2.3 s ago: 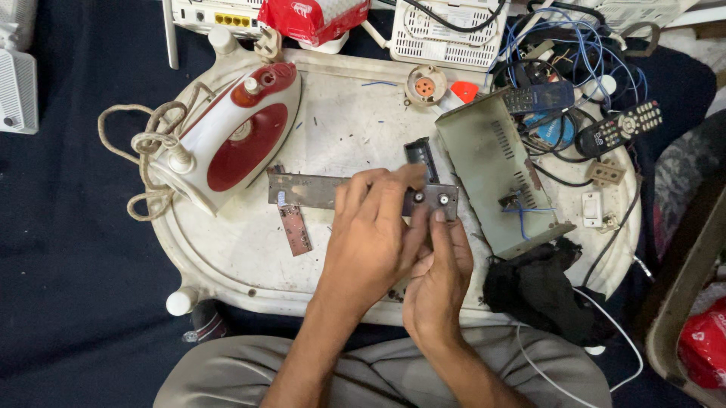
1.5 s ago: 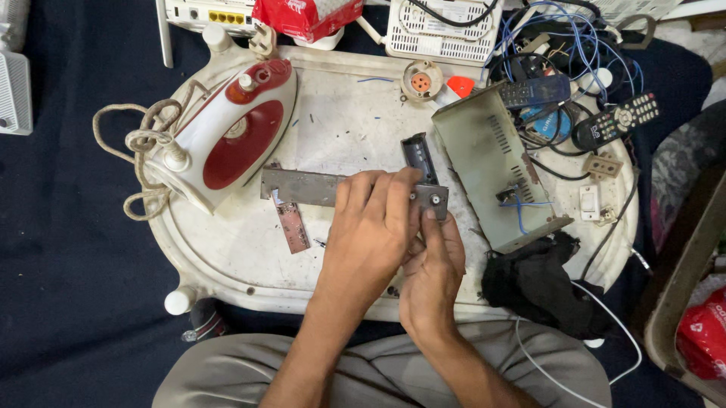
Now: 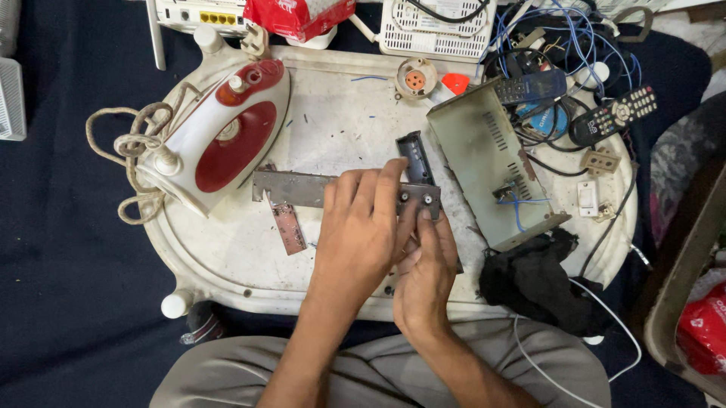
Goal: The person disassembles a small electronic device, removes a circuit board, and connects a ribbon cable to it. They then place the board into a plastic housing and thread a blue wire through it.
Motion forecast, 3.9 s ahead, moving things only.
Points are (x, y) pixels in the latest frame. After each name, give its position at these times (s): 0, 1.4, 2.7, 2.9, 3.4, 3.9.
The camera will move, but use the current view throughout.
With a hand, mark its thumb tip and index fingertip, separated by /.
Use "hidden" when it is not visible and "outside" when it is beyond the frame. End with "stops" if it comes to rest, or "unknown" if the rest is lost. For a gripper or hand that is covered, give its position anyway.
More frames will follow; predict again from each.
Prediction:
right hand: (428, 215)/(419, 194) (427, 213)/(415, 196) (425, 215)/(414, 196) (425, 213)/(412, 199) (424, 215)/(409, 197) (419, 214)/(406, 204)

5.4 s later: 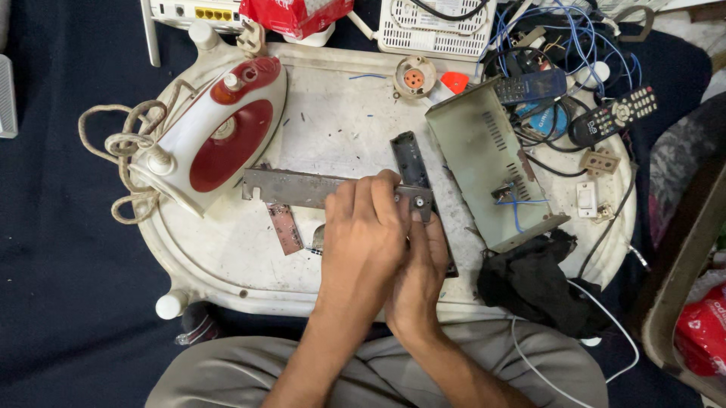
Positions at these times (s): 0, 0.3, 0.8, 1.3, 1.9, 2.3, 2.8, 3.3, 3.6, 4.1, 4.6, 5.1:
grey metal chassis with circuit boards: (337, 194) (336, 194) (336, 194) (337, 194) (338, 192) (337, 193) (340, 201) (340, 189) (342, 190) (342, 185) (337, 189) (368, 178)
left hand: (407, 202)/(394, 179) (401, 219)/(395, 177) (401, 207)/(391, 179) (399, 217)/(391, 181) (402, 229)/(397, 205) (405, 212)/(397, 201) (406, 215)/(399, 198) (371, 269)/(374, 264) (369, 268)/(374, 263) (389, 279)/(388, 279) (378, 274)/(383, 267) (364, 271)/(369, 261)
right hand: (421, 217)/(401, 207) (417, 220)/(401, 206) (417, 218)/(401, 210) (421, 219)/(404, 210) (421, 237)/(401, 225) (421, 233)/(405, 223) (424, 234)/(409, 217) (427, 219)/(408, 217) (422, 225)/(446, 191) (413, 228)/(422, 178) (422, 223)/(415, 184) (451, 188)/(444, 175)

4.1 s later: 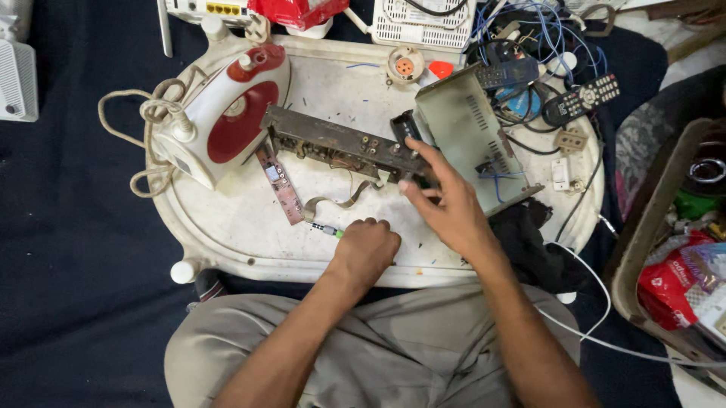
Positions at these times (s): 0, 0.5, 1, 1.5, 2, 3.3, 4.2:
grey metal chassis with circuit boards: (344, 147) (339, 153) (367, 147) (372, 140) (340, 155) (344, 161) (344, 161)
white ribbon cable: (343, 203) (343, 203) (343, 203) (343, 203) (335, 179) (398, 172) (368, 185)
left hand: (386, 250)/(385, 250) (376, 242)/(380, 236) (362, 242)/(367, 233) (339, 172)/(338, 172) (337, 163)/(329, 164) (385, 181)/(383, 182) (294, 193)/(277, 186)
right hand: (407, 189)/(414, 145) (415, 188)/(408, 152) (440, 156)/(434, 148) (443, 167)/(434, 159) (410, 193)/(404, 182) (404, 182)/(404, 163) (375, 190)/(366, 165)

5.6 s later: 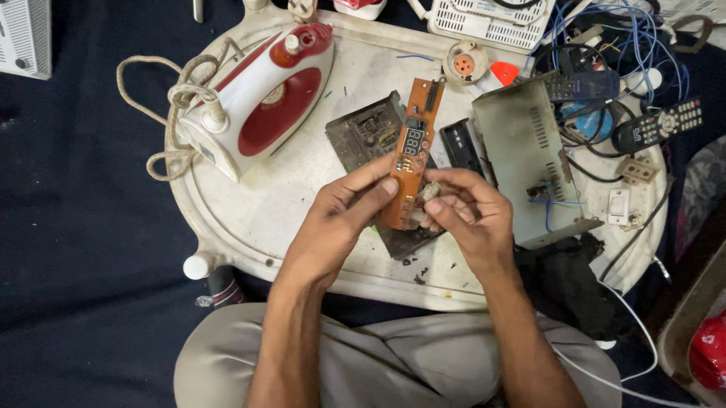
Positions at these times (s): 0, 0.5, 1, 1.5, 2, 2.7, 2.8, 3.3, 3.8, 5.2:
narrow orange display circuit board: (413, 153) (429, 168) (434, 185) (435, 182) (427, 189) (414, 179) (414, 181) (414, 188) (412, 183) (405, 184)
white ribbon cable: (423, 204) (438, 208) (446, 207) (440, 207) (448, 214) (452, 214) (452, 213) (467, 194) (448, 194) (466, 187)
left hand: (393, 185)/(408, 153) (398, 192)/(413, 165) (397, 199)/(416, 178) (417, 192)/(420, 180) (424, 195)/(429, 161) (412, 192)/(422, 158) (412, 186)/(421, 150) (413, 191)/(421, 158) stops
right hand: (435, 205)/(432, 178) (457, 197)/(458, 174) (461, 196)/(475, 173) (451, 199)/(462, 176) (457, 195)/(471, 173) (467, 186)/(477, 162) (468, 189)/(477, 164) (481, 191)/(482, 174) (461, 193)/(475, 185) (471, 186)/(491, 184)

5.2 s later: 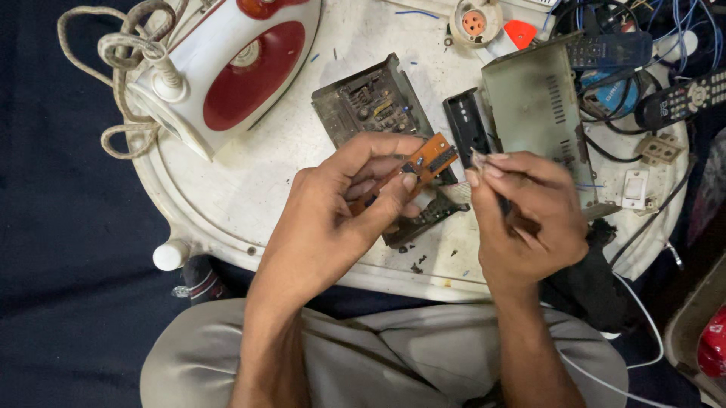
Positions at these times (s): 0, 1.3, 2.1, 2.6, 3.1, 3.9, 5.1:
narrow orange display circuit board: (402, 178) (411, 168) (417, 161) (417, 153) (419, 156) (416, 157) (413, 162)
white ribbon cable: (471, 173) (446, 185) (462, 209) (465, 204) (463, 202) (458, 203) (447, 205)
left hand: (404, 184)/(418, 144) (453, 180)/(444, 159) (444, 164)/(447, 115) (435, 166)/(443, 102) (435, 172)/(440, 117) (434, 174)/(441, 120) (449, 167)/(441, 124)
right hand: (476, 172)/(501, 171) (470, 168)/(469, 156) (470, 175)/(481, 154) (475, 173)/(482, 146) (474, 170)/(488, 154) (470, 173)/(488, 159) (462, 174)/(481, 171)

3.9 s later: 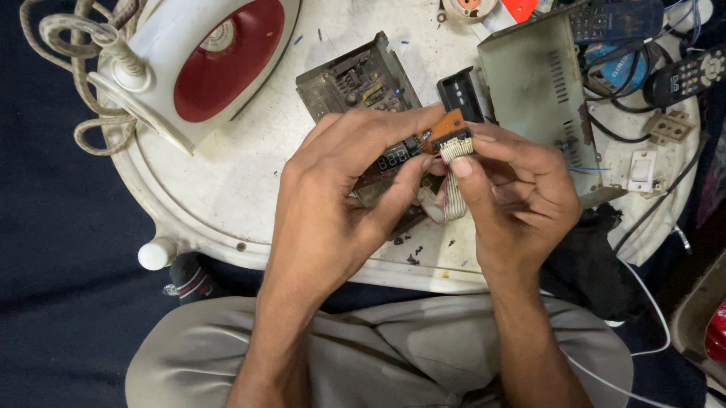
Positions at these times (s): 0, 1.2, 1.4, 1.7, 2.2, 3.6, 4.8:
narrow orange display circuit board: (405, 148) (402, 154) (400, 158) (409, 157) (410, 162) (421, 170) (429, 175)
white ribbon cable: (451, 197) (440, 199) (437, 202) (446, 200) (448, 197) (467, 188) (471, 186)
left hand: (423, 167)/(429, 107) (439, 159)/(429, 112) (435, 162)/(428, 126) (440, 173)/(438, 124) (442, 172)/(437, 137) (446, 188)/(452, 142) (452, 193)/(460, 163)
right hand: (465, 164)/(484, 149) (456, 165)/(477, 161) (451, 167)/(473, 161) (461, 165)/(484, 162) (463, 170)/(493, 164) (471, 181)/(513, 175) (481, 182)/(525, 174)

